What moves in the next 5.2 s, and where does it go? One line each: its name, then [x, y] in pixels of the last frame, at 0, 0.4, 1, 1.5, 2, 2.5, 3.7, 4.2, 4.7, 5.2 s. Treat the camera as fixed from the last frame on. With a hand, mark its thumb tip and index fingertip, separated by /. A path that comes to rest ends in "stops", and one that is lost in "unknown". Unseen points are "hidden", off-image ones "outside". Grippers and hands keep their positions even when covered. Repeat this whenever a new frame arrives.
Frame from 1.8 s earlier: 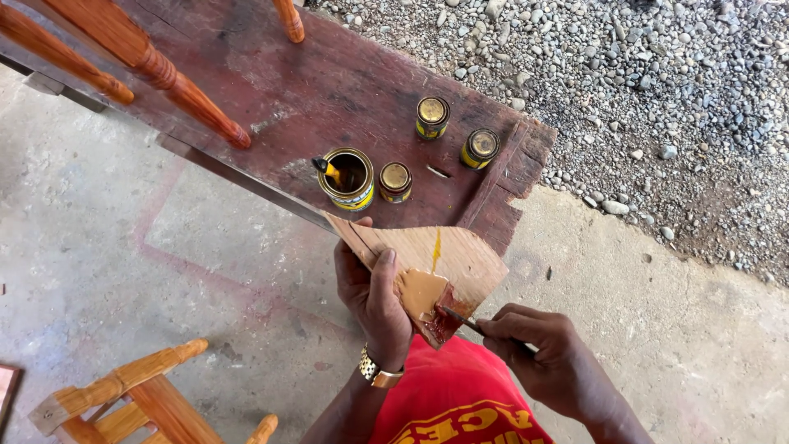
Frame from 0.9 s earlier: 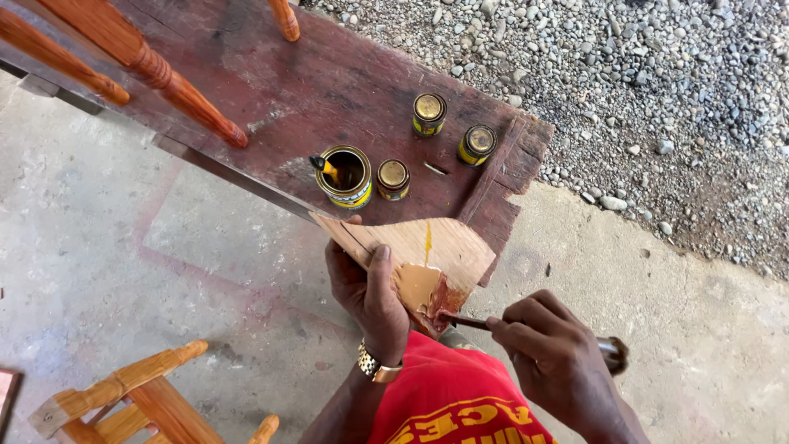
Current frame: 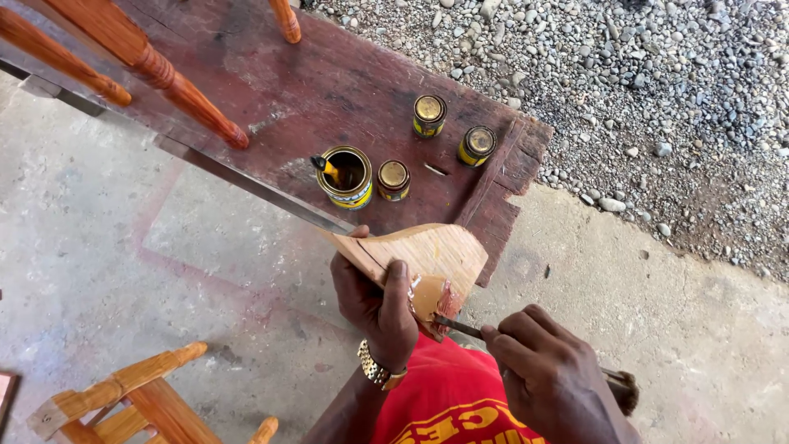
left hand: [393, 265]/[360, 234] [392, 266]/[359, 234] [392, 266]/[360, 235] [392, 264]/[359, 233] [380, 259]/[354, 230] [380, 256]/[357, 229] [367, 239]/[361, 229] [369, 241]/[359, 225] [375, 245]/[354, 220] [392, 255]/[364, 225]
right hand: [497, 352]/[486, 338] [492, 352]/[487, 342] [494, 350]/[493, 348] [497, 353]/[495, 352] [507, 359]/[495, 345] [491, 351]/[481, 342] [494, 347]/[486, 332] [487, 354]/[479, 343] [494, 347]/[495, 343] [501, 350]/[493, 336]

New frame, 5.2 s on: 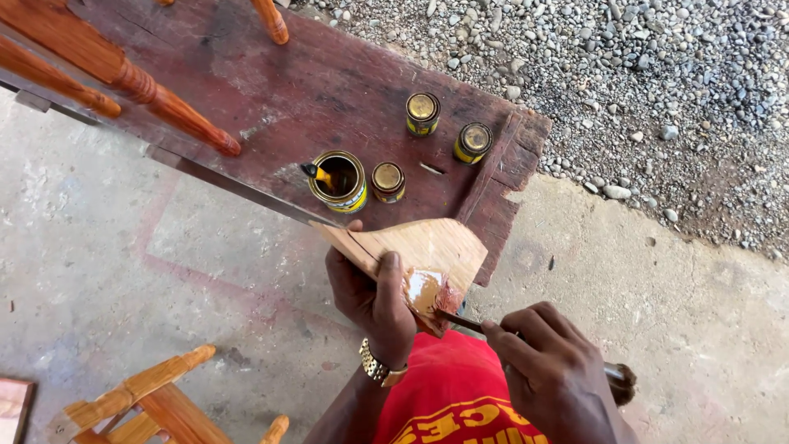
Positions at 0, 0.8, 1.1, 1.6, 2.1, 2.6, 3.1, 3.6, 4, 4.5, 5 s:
left hand: [384, 257]/[354, 229] [394, 263]/[359, 232] [392, 262]/[359, 232] [393, 263]/[358, 232] [386, 258]/[357, 229] [381, 249]/[362, 223] [373, 246]/[355, 222] stops

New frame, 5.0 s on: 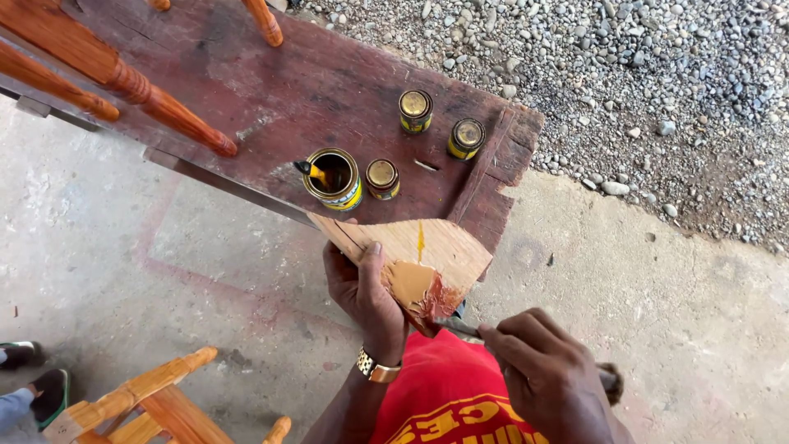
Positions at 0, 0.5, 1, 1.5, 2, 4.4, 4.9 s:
wooden offcut palette with putty: [417, 261] [417, 260] [415, 258] [411, 260] [367, 265] hidden outside
chisel with dark handle: [473, 332] [478, 325] [465, 321] [477, 320] [433, 308] hidden hidden
left hand: [369, 247]/[350, 225] [376, 251]/[349, 225] [359, 244]/[353, 233] [355, 252]/[354, 247] [307, 271]/[308, 264] unknown
right hand: [495, 351]/[482, 333] [502, 349]/[489, 333] [483, 337]/[476, 326] [497, 334]/[490, 324] [452, 325]/[440, 315] unknown

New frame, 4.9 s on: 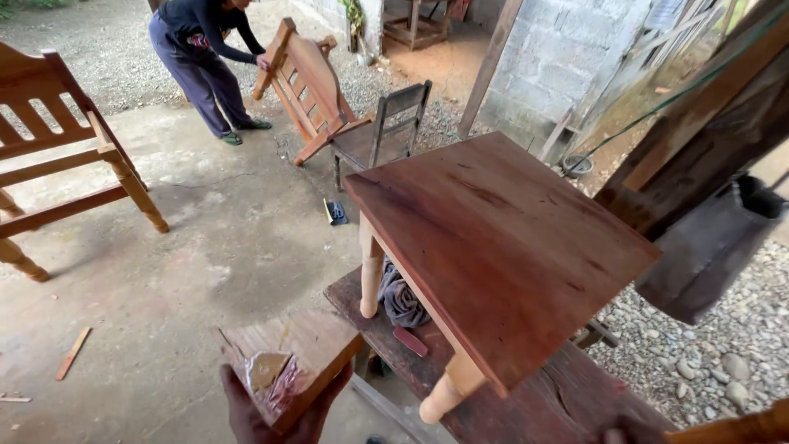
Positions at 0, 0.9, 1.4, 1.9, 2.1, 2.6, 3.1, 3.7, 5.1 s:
wooden offcut palette with putty: [288, 360] [384, 178] [384, 176] [377, 187] [375, 186] [396, 188] [394, 186] [393, 183] [385, 178]
chisel with dark handle: hidden [460, 242] [421, 190] [402, 209] [415, 218] [428, 189] [416, 190] [418, 192] [418, 201]
left hand: [220, 347]/[273, 319] [335, 171]/[375, 160] [338, 165]/[386, 164] [328, 175]/[368, 178] [327, 176]/[369, 175] [354, 176]/[396, 186] [352, 173]/[400, 182] [353, 168]/[395, 171] [345, 169]/[390, 174]

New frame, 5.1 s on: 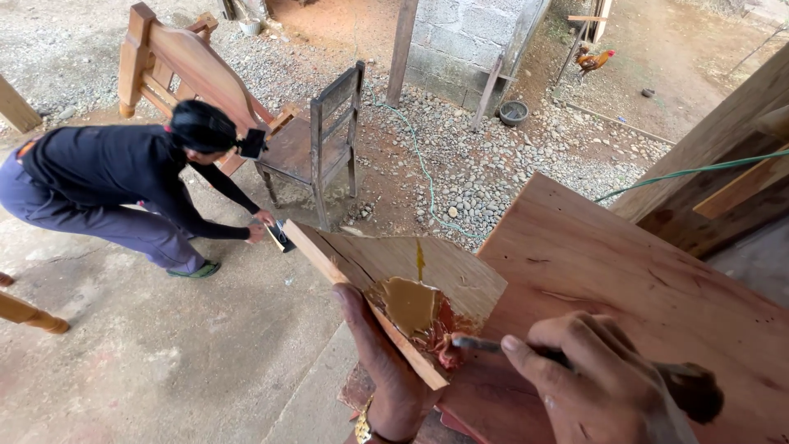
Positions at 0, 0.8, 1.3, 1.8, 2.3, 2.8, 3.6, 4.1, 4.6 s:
wooden offcut palette with putty: [407, 291] [413, 303] [419, 306] [419, 303] [414, 303] [412, 297] [418, 294] [412, 290] [408, 296]
chisel with dark handle: [493, 345] [488, 385] [497, 355] [489, 373] [502, 358] [495, 372] [495, 370] [497, 349] [476, 343]
left hand: [338, 293]/[409, 277] [341, 304]/[428, 298] [343, 309]/[431, 302] [348, 306]/[421, 289] [353, 311]/[410, 281] [350, 301]/[396, 266] [348, 293]/[402, 264] [343, 293]/[398, 258] [336, 306]/[381, 266]
right hand: [529, 379]/[509, 352] [516, 378]/[505, 365] [524, 380]/[511, 365] [529, 400]/[511, 379] [542, 399]/[519, 363] [534, 402]/[516, 368] [533, 392]/[512, 367] [516, 377]/[509, 358] [514, 374]/[496, 348]

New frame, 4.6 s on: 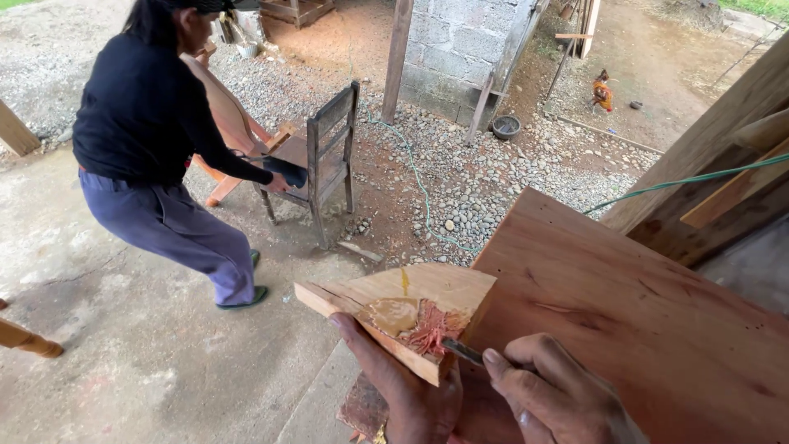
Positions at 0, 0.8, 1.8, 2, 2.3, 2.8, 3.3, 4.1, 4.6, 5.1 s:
wooden offcut palette with putty: [404, 311] [415, 316] [404, 313] [402, 312] [403, 314] [325, 316] [331, 331] [307, 332] [316, 332] [319, 331]
chisel with dark handle: [473, 356] [476, 353] [503, 361] [501, 372] [498, 380] [534, 387] [500, 396] [464, 387] [465, 392] [471, 393]
left hand: [333, 323]/[377, 282] [348, 334]/[393, 297] [333, 331]/[364, 283] [332, 331]/[360, 282] [335, 334]/[360, 284] [386, 328]/[255, 356] [346, 362]/[263, 354] [301, 363]/[235, 359] [239, 381]/[251, 324] [239, 375]/[256, 319]
right hand: [513, 387]/[494, 361] [504, 378]/[492, 353] [530, 379]/[519, 356] [526, 389]/[519, 370] [521, 400]/[513, 379] [557, 401]/[541, 382] [517, 406]/[497, 388] [493, 399]/[468, 382] [506, 420]/[471, 393] [530, 425]/[491, 396]

